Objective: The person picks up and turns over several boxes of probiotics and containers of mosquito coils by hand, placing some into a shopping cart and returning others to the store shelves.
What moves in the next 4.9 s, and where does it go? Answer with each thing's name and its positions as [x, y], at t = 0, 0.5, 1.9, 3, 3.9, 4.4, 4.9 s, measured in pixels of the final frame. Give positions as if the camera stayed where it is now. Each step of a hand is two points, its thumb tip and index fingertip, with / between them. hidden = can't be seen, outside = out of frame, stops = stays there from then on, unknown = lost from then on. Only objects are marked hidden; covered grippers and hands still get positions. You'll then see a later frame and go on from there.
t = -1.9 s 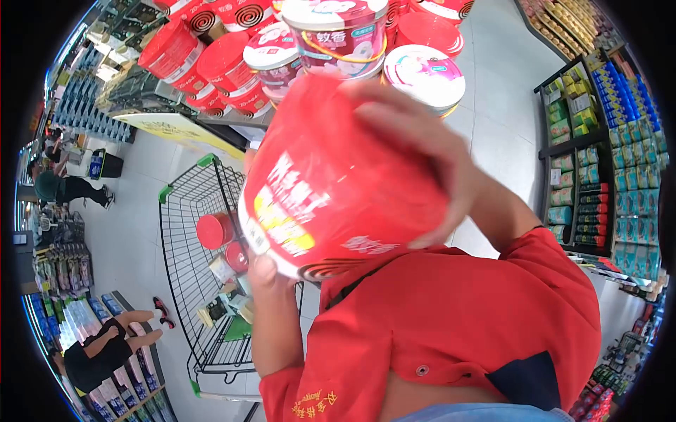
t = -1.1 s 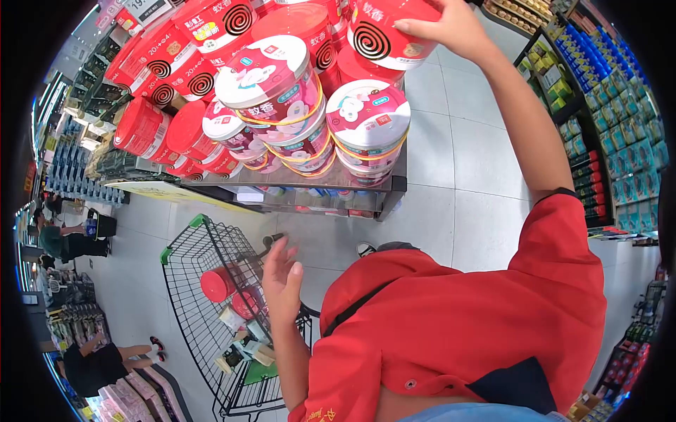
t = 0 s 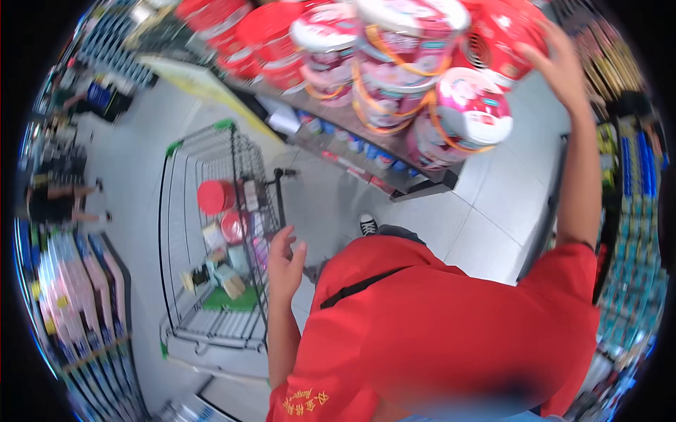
gold and navy probiotic pack: hidden hidden [263, 239] [222, 270] [234, 278] [242, 279] [245, 279]
gold and navy probiotic pack: hidden hidden hidden hidden [223, 239] [258, 221] [270, 215]
left hand: [303, 246]/[291, 230] [275, 298]/[257, 290] [258, 286]/[256, 288] [220, 282]/[224, 275] [228, 282]/[228, 284] [236, 283]/[230, 291] [239, 285]/[236, 295]
right hand: [522, 45]/[534, 20] [312, 215]/[305, 204] [270, 235]/[261, 227] [233, 255]/[211, 261] [245, 264]/[226, 261] [268, 221]/[254, 222] [273, 207]/[262, 212]

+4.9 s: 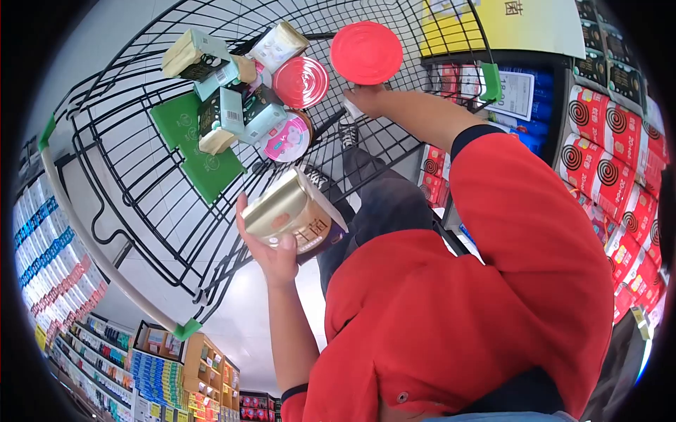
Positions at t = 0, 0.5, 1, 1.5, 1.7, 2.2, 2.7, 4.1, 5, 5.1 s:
gold and navy probiotic pack: [295, 216] [294, 217] [296, 220] [277, 213] [283, 216] [510, 250] [524, 219] [548, 210] [527, 174] [525, 176]
gold and navy probiotic pack: [353, 107] [328, 106] [485, 198] [556, 229] [577, 212] [558, 225] [534, 232] [595, 243] [546, 262] [547, 256]
left hand: [287, 234]/[238, 199] [293, 235]/[246, 197] [289, 235]/[249, 197] [273, 229]/[236, 197] [266, 246]/[250, 196] [519, 264]/[546, 187] [545, 211]/[539, 177] [557, 244]/[550, 149] [548, 171]/[526, 139] [547, 172]/[527, 140]
right hand: [369, 108]/[350, 91] [350, 132]/[341, 90] [522, 255]/[516, 166] [572, 287]/[586, 217] [594, 268]/[603, 203] [570, 241]/[572, 193] [558, 239]/[565, 184] [611, 284]/[620, 242] [573, 276]/[570, 242] [573, 270]/[572, 238]

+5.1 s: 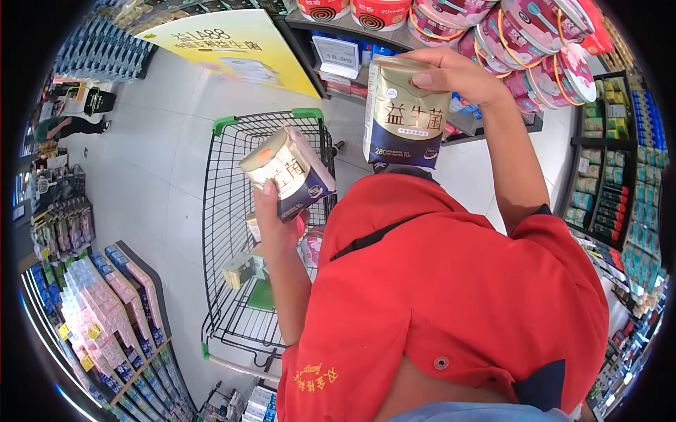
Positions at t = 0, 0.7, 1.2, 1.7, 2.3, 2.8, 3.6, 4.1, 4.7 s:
gold and navy probiotic pack: [288, 173] [306, 105] [304, 90] [339, 122] [294, 122] [217, 107] [165, 111] [161, 101] [149, 117]
gold and navy probiotic pack: [408, 113] [408, 76] [401, 65] [387, 56] [361, 41] [268, 23] [194, 67] [185, 23] [141, 4]
left hand: [262, 184]/[271, 163] [297, 107]/[283, 98] [293, 90]/[285, 85] [333, 119]/[322, 116] [288, 125]/[281, 121] [189, 125]/[208, 109] [146, 136]/[161, 104] [141, 119]/[156, 97] [133, 133]/[145, 117]
right hand: [414, 83]/[393, 69] [415, 56]/[381, 35] [411, 42]/[382, 32] [399, 30]/[377, 31] [372, 18]/[355, 20] outside [188, 61]/[203, 43] [188, 20]/[194, 4] [146, 4]/outside

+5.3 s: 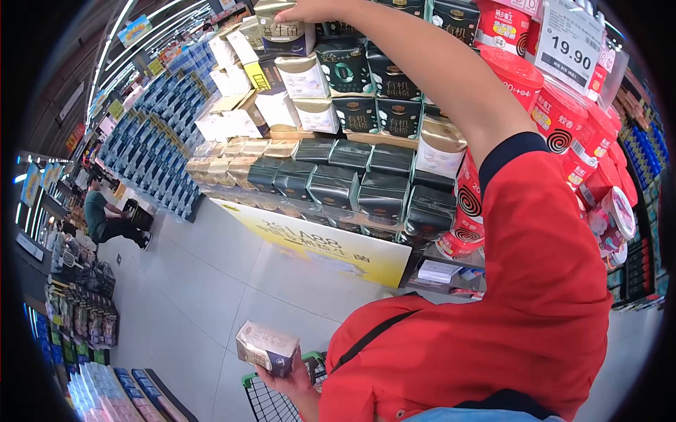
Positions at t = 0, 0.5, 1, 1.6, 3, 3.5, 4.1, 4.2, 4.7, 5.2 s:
gold and navy probiotic pack: [267, 349] [275, 340] [280, 338] [305, 306] [377, 256] [347, 259] [304, 271] [298, 266] [334, 169] hidden
gold and navy probiotic pack: [286, 27] [288, 31] [284, 80] [411, 129] [438, 274] [418, 268] [382, 259] [389, 266] [383, 159] [375, 161]
left hand: [252, 367]/[256, 343] [259, 360]/[261, 335] [261, 355]/[264, 332] [280, 320]/[288, 295] [369, 263]/[369, 228] [336, 267]/[336, 237] [279, 283]/[284, 254] [273, 282]/[277, 252] [313, 182]/[318, 148] [370, 180]/[368, 130]
right hand: [281, 19]/[287, 5] [280, 22]/[285, 7] [279, 60]/[272, 36] [424, 126]/[411, 91] [441, 250]/[429, 236] [418, 244]/[412, 229] [382, 233]/[374, 222] [389, 241]/[376, 226] [387, 158]/[386, 128] [384, 166]/[378, 138]

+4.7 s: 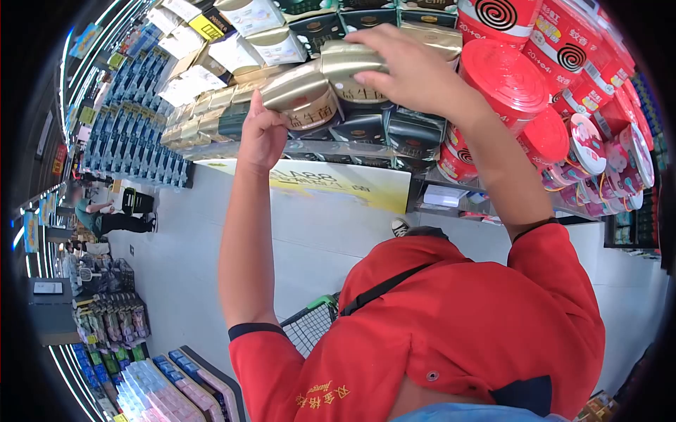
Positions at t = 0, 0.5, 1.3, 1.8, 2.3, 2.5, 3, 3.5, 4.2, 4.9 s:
gold and navy probiotic pack: [356, 74] [347, 80] [359, 107] [360, 113] [359, 114] [361, 112] [358, 110] [359, 109] [357, 103] [355, 106]
gold and white pack: [435, 44] [435, 44] [426, 56] [423, 57] [416, 65] [420, 68] [424, 61] [424, 60] [367, 23] [310, 50]
left hand: [279, 116]/[280, 78] [345, 101]/[334, 45] [338, 136]/[329, 100] [339, 144]/[329, 109] [339, 146]/[328, 112] [339, 144]/[328, 112] [339, 143]/[325, 111] [340, 141]/[327, 107] [339, 135]/[325, 101] [338, 129]/[323, 97]
right hand: [360, 72]/[354, 38] [361, 83]/[347, 52] [444, 38]/[446, 18] [445, 62]/[436, 40] [431, 65]/[411, 47] [423, 54]/[409, 25] [416, 43]/[408, 29] [410, 41]/[417, 33] outside [333, 81]/[314, 51]

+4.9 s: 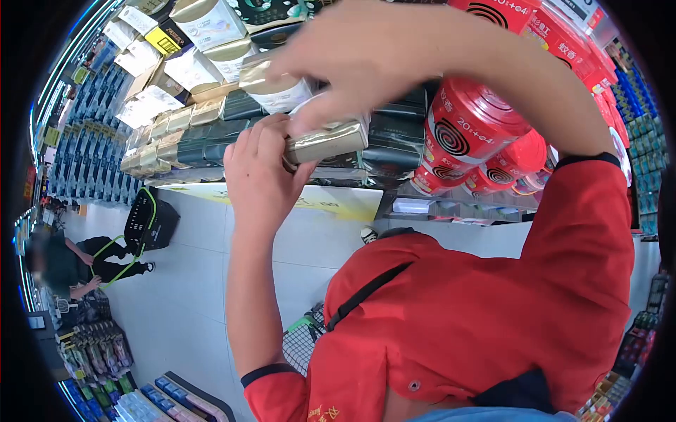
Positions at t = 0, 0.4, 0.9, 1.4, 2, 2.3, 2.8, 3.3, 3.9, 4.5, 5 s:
gold and navy probiotic pack: hidden hidden [368, 63] [357, 62] [340, 71] [340, 71] [340, 71] [340, 71] [340, 71] hidden hidden
gold and navy probiotic pack: [328, 132] [337, 103] [408, 64] [407, 72] [408, 68] [408, 68] [408, 68] [408, 68] hidden hidden hidden
gold and white pack: [274, 82] [274, 82] [274, 82] [274, 82] [274, 82] [281, 70] [275, 85] stops
black wire shopping cart with green trim: [302, 340] [302, 340] [302, 340] [302, 340] [302, 340] [302, 340] [302, 340] [302, 340] outside outside outside
left hand: [311, 159]/[294, 127] [325, 135]/[309, 85] [390, 68]/[382, 1] [365, 74]/[373, 16] [269, 84]/[208, 59] [285, 99]/[260, 89] [244, 223]/[216, 214] [338, 382]/[334, 384] [345, 374]/[359, 375] [331, 372]/[342, 373] [333, 375]/[344, 378]
right hand: [308, 111]/[284, 72] [375, 108]/[349, 77] [433, 64]/[428, 40] [427, 64]/[427, 49] [478, 191]/[464, 130] [406, 252]/[391, 228] [364, 241]/[357, 231] [330, 279]/[325, 272] [312, 350]/[313, 342] [300, 341]/[302, 332] [306, 338]/[307, 332]

